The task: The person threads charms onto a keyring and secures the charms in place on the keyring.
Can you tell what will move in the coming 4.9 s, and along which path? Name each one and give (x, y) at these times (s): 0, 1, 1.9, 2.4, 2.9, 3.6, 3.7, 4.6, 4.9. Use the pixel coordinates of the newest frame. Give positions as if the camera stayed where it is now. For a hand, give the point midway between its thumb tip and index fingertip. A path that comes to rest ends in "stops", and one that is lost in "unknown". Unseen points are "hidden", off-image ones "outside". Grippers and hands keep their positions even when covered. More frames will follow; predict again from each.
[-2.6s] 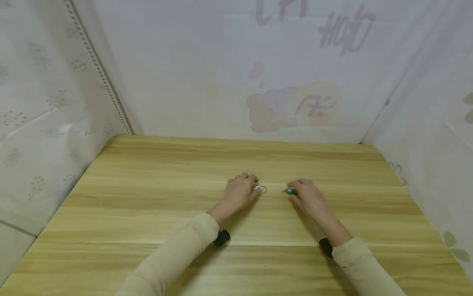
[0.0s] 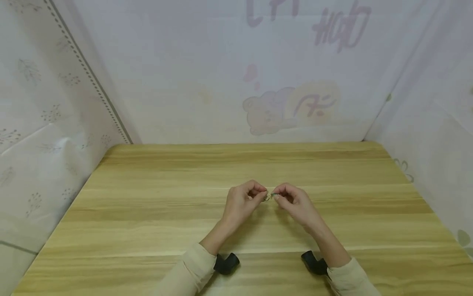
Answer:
silver key with keyring: (267, 197) (269, 200) (269, 200) (270, 202) (270, 201) (271, 204) stops
small green charm: (276, 194) hidden hidden (286, 203) stops

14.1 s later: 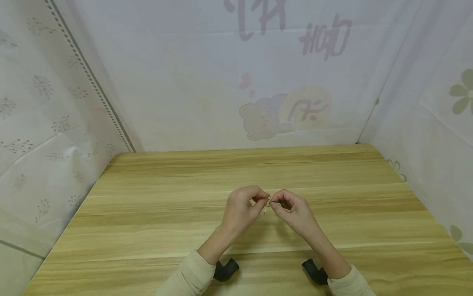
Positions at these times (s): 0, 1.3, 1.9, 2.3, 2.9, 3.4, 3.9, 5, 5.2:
silver key with keyring: (267, 205) (267, 208) (267, 209) (266, 208) (265, 207) (263, 208) (264, 209) (262, 211) (262, 214)
left hand: (262, 200) (262, 202) (264, 202) (261, 202) (260, 203) (259, 203) (260, 203) (259, 209) (259, 211)

